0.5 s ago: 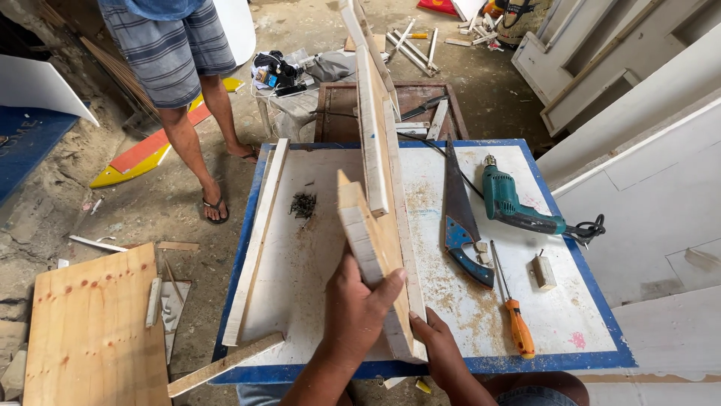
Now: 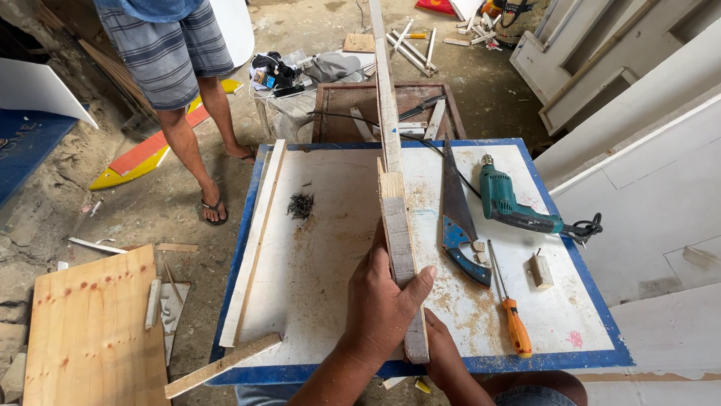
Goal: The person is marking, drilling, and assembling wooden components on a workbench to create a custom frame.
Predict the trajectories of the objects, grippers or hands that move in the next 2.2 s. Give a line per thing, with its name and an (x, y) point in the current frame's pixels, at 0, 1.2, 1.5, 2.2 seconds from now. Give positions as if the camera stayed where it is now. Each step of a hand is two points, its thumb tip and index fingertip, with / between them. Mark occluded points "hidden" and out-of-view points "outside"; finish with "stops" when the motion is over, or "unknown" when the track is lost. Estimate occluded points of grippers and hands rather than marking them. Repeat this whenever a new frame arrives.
plywood panel with white wooden edging: (392, 186) (340, 209) stops
hand saw with blue handle: (456, 219) (453, 216) (513, 235) (572, 310)
left hand: (431, 269)/(391, 218) (299, 291)/(270, 264) (298, 295)/(267, 267) (303, 296)/(277, 271)
right hand: (408, 322)/(407, 325) (455, 270)/(459, 243) (523, 286)/(533, 253) (510, 318)/(517, 309)

